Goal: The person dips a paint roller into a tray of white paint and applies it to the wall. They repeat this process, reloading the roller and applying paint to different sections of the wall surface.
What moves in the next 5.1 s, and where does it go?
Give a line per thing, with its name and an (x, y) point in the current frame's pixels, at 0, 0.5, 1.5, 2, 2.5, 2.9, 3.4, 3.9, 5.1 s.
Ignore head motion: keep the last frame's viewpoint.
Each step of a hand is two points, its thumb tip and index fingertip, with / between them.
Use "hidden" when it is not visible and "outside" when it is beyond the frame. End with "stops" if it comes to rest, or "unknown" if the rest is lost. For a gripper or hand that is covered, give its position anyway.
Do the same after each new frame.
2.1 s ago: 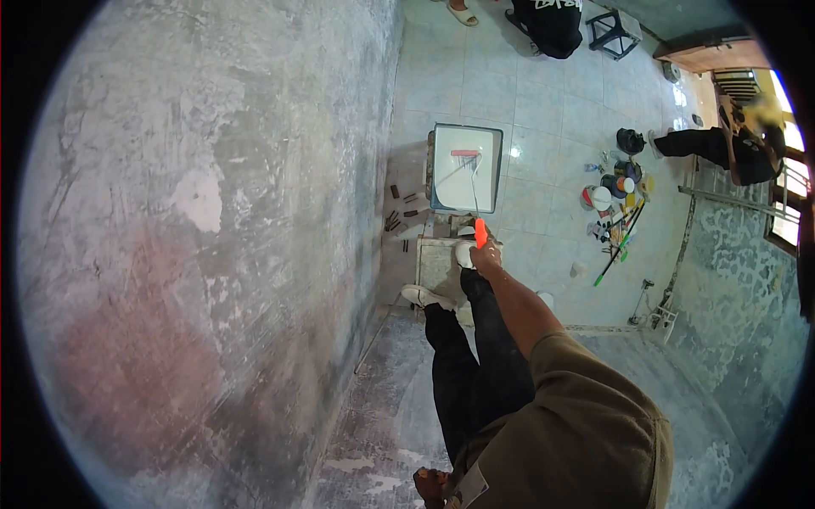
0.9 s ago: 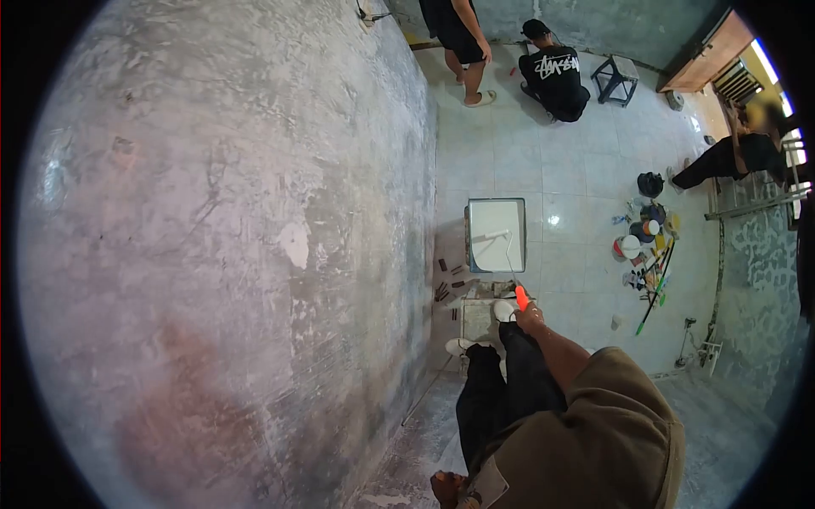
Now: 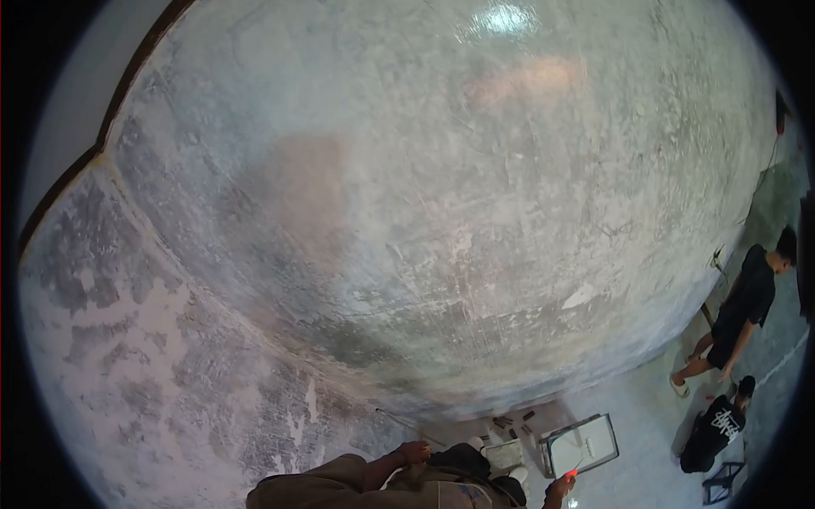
orange rag: (427, 453) (425, 455) (404, 460) (403, 466) (400, 466) (401, 465) (404, 465) (406, 465) (412, 465)
left hand: (429, 456)/(428, 449) (428, 457)/(426, 455) (414, 453)/(410, 449) (413, 459)/(410, 457) (411, 462)/(409, 458) (409, 463)/(409, 456) (411, 463)/(411, 457) (413, 463)/(413, 457) (420, 462)/(420, 456)
right hand: (566, 476)/(573, 473) (570, 475)/(572, 472) (564, 458)/(565, 453) (571, 445)/(571, 438) (551, 486)/(555, 479) (543, 494)/(546, 488) (548, 492)/(549, 490) stops

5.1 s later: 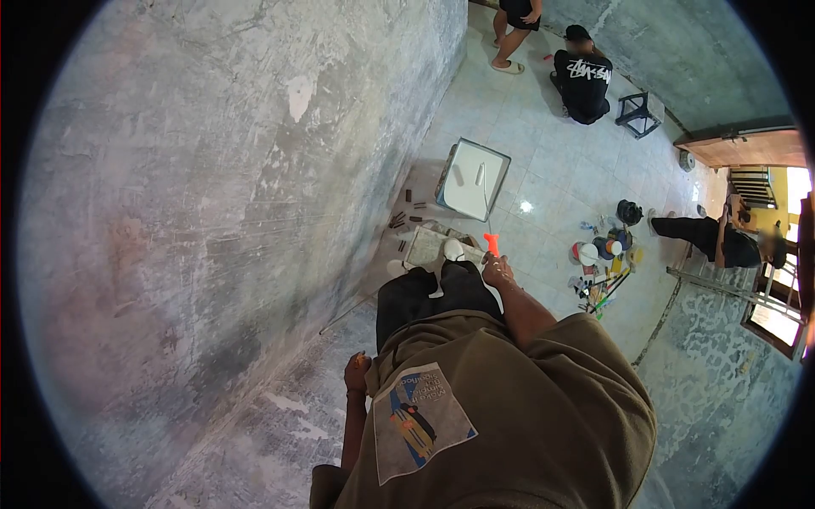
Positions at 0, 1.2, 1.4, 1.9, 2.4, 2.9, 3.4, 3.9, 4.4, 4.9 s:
paint roller with orange handle: (488, 210) (488, 210) (486, 212) (485, 209) (480, 217) (480, 213) (488, 214) (485, 223) (490, 223) (475, 224)
orange rag: (368, 365) (369, 361) (369, 359) (369, 358) (371, 359) (368, 360) (371, 356) (378, 336) (374, 336) (361, 325)
left hand: (368, 358)/(363, 352) (369, 353)/(362, 347) (370, 351)/(363, 345) (370, 352)/(366, 348) (372, 352)/(368, 350) (370, 354)/(363, 347) (373, 352)/(367, 345) (383, 337)/(380, 335) (378, 334)/(374, 331) (361, 318)/(352, 308)
right hand: (490, 261)/(490, 256) (495, 265)/(492, 257) (493, 263)/(491, 258) (492, 262)/(489, 257) (489, 262)/(488, 256) (487, 263)/(488, 255) (497, 243)/(500, 238) (504, 250)/(506, 255) (519, 244)/(518, 246) (503, 243)/(504, 237)

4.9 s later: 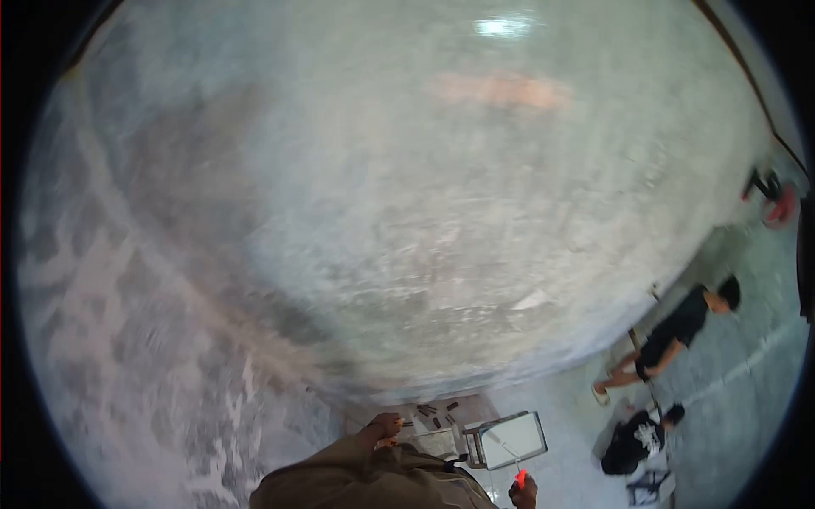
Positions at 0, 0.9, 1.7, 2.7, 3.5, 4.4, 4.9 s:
paint roller with orange handle: (516, 458) (535, 455) (630, 254) (605, 188) (572, 221) (561, 328) (583, 310)
orange rag: (392, 431) (358, 413) (342, 409) (334, 325) stops
left hand: (401, 430)/(400, 419) (368, 404)/(366, 397) (344, 394)/(347, 403) (307, 295)/(327, 301) (310, 293)/(340, 304) (319, 295)/(333, 308) (324, 297)/(339, 310)
right hand: (517, 481)/(522, 478) (545, 477)/(537, 478) (617, 409)/(616, 388) (590, 301)/(594, 305) (560, 335)/(567, 334) (550, 414)/(552, 416) (573, 396)/(573, 396)

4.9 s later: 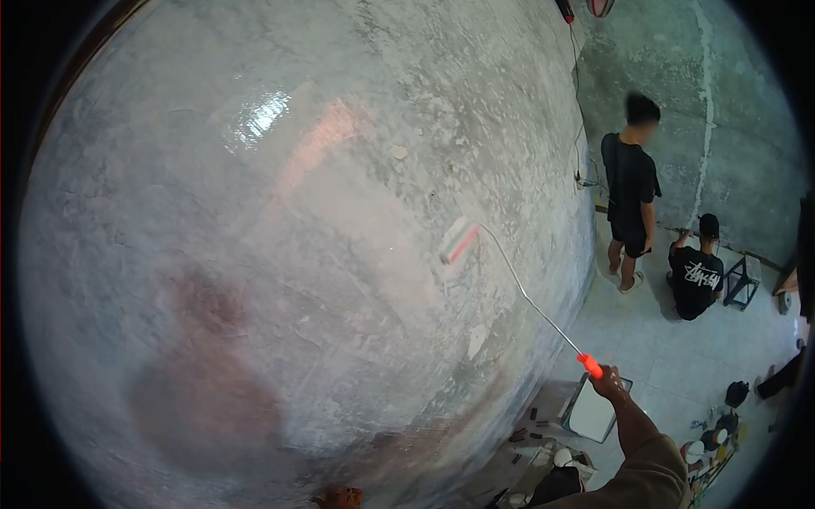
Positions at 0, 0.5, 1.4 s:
paint roller with orange handle: (528, 299) (543, 336) (546, 268)
right hand: (592, 375)/(593, 372) (605, 403)/(608, 403) (620, 342)/(622, 339)

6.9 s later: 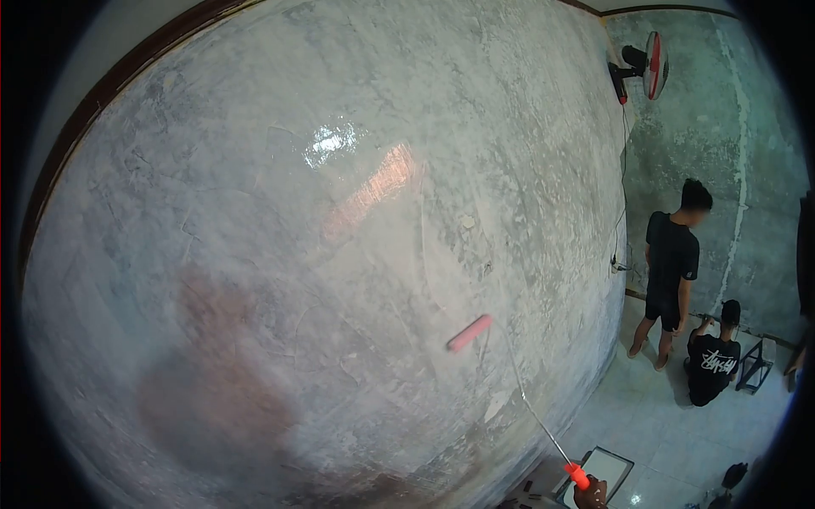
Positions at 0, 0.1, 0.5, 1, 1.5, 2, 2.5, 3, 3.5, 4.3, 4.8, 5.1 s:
paint roller with orange handle: hidden (528, 377) (526, 365) (495, 230) (521, 382) (452, 197) (524, 417) (437, 157) (503, 377) (494, 428) (352, 190) (475, 412)

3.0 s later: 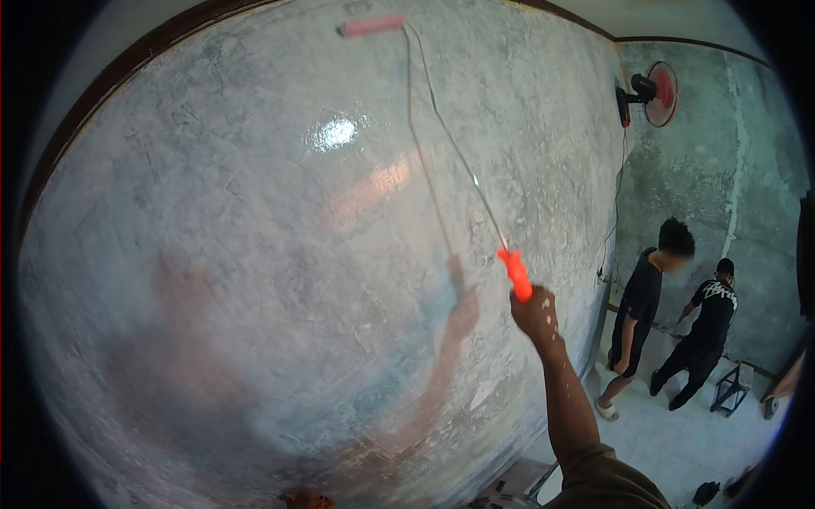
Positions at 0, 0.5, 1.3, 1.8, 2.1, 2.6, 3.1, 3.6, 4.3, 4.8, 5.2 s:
paint roller with orange handle: (461, 157) (493, 364) (481, 414) (384, 176) (463, 398) (328, 187) (442, 399) (392, 470) (271, 301) (390, 447) (232, 322)
orange rag: (316, 501) (317, 501) (317, 505) (319, 508) (320, 507) (323, 508) outside outside outside outside outside
left hand: (285, 491)/(313, 496) (288, 492)/(315, 498) (282, 494)/(306, 494) (277, 494)/(308, 493) (296, 491)/(308, 501) (318, 494)/(314, 504) (296, 499)/(289, 496) outside/(263, 505) outside outside outside
right hand: (515, 291)/(521, 300) (535, 456)/(537, 455) (526, 486)/(522, 477) (466, 321)/(470, 325) (511, 477)/(508, 471) (430, 343)/(449, 344) (470, 504)/(481, 502) outside (315, 459)/(330, 463) outside (293, 485)/(311, 492)

